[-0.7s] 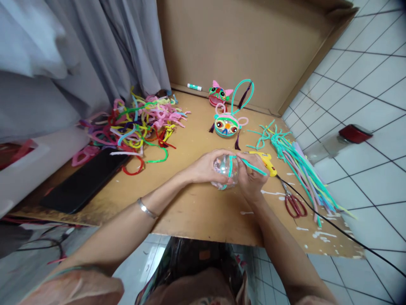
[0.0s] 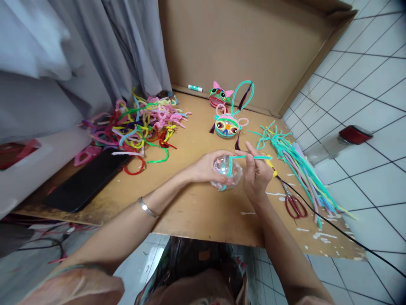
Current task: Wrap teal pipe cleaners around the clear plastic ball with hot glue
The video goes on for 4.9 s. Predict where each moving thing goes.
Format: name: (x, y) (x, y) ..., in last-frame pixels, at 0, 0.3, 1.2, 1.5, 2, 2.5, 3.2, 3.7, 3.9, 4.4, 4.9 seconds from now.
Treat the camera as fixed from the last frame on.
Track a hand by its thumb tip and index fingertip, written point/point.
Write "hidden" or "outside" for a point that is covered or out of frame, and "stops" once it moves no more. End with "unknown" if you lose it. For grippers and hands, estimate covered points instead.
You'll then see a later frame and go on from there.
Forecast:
clear plastic ball: (227, 172) (227, 172) (226, 171) (226, 171) (226, 171) (222, 161) (213, 150) (213, 149) (213, 150) (215, 153) (217, 153)
teal pipe cleaner: (233, 158) (233, 158) (232, 158) (232, 158) (232, 157) (222, 144) (212, 138) (212, 138) (212, 139) (216, 142) (218, 143)
yellow hot glue gun: (270, 165) (270, 165) (270, 165) (270, 165) (270, 165) (270, 165) (261, 157) (244, 124) (244, 130) (250, 137) (254, 141)
left hand: (231, 183)/(236, 158) (231, 184)/(234, 158) (229, 181)/(232, 158) (229, 181)/(233, 158) (228, 181)/(231, 158) (228, 165)/(222, 145) (220, 153)/(213, 136) (219, 152)/(212, 135) (220, 154)/(213, 136) (222, 158)/(216, 138) (223, 161)/(219, 140)
right hand: (246, 156)/(237, 148) (246, 157)/(240, 145) (251, 159)/(250, 143) (255, 159)/(251, 145) (254, 160)/(256, 143) (252, 151)/(248, 146) (259, 161)/(265, 164) (243, 135)/(252, 130) (242, 139)/(252, 133) (247, 146)/(257, 140) (248, 150)/(259, 145)

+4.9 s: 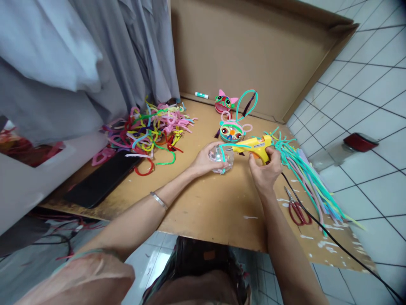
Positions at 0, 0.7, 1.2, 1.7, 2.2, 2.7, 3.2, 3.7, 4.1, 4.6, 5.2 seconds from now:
right hand: (252, 155)/(263, 151) (253, 156)/(263, 151) (253, 156)/(263, 150) (254, 157)/(263, 150) (255, 157)/(262, 151) (257, 158)/(263, 151) (257, 158)/(263, 152) (258, 158)/(263, 152) stops

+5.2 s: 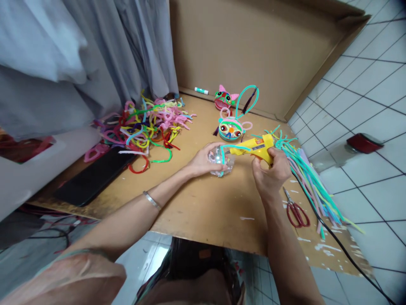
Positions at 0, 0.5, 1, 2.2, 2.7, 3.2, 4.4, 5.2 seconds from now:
yellow hot glue gun: (258, 147) (257, 147) (262, 152) (273, 170) stops
right hand: (260, 159)/(264, 151) (259, 158)/(264, 151) (258, 159)/(265, 158) (245, 154)/(244, 145) (239, 153)/(232, 152) (243, 154)/(233, 158) (240, 158)/(231, 161) (239, 158)/(230, 161)

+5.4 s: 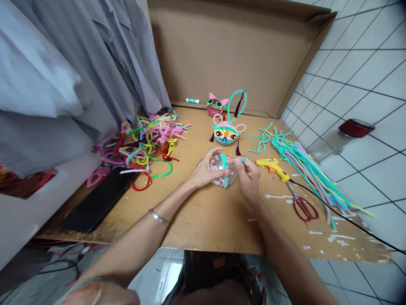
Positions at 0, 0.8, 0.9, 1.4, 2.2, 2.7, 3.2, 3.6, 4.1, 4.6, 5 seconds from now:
left hand: (229, 173)/(222, 151) (228, 171)/(226, 156) (228, 171)/(225, 156) (228, 170)/(226, 156) (228, 169)/(226, 158) (228, 169)/(226, 158) (232, 191)/(228, 156) (230, 183)/(227, 157) (231, 175)/(222, 153) stops
right hand: (236, 160)/(228, 165) (236, 160)/(229, 163) (235, 160)/(229, 164) (234, 161)/(227, 166) (234, 161)/(227, 166) (234, 161)/(227, 165) (234, 160)/(229, 165) (231, 162)/(228, 162) (237, 156)/(236, 151) (235, 156)/(227, 153) (237, 157)/(228, 151)

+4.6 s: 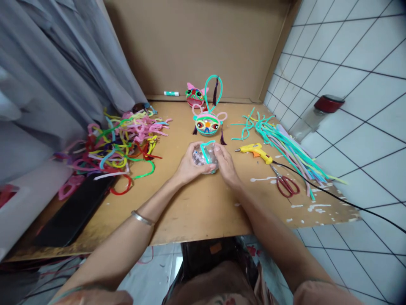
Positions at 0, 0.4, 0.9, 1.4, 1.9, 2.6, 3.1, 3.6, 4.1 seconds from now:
left hand: (215, 166)/(203, 145) (214, 164)/(201, 144) (214, 164)/(201, 145) (213, 163)/(200, 145) (212, 165)/(203, 145) (213, 168)/(206, 147) (212, 169)/(207, 147) (212, 167)/(205, 147) (207, 158)/(198, 144)
right hand: (215, 145)/(210, 144) (217, 146)/(210, 141) (215, 147)/(209, 141) (213, 147)/(210, 140) (217, 147)/(215, 140) (211, 151)/(207, 153) (210, 153)/(206, 154) (210, 152)/(206, 148) (228, 148)/(234, 140)

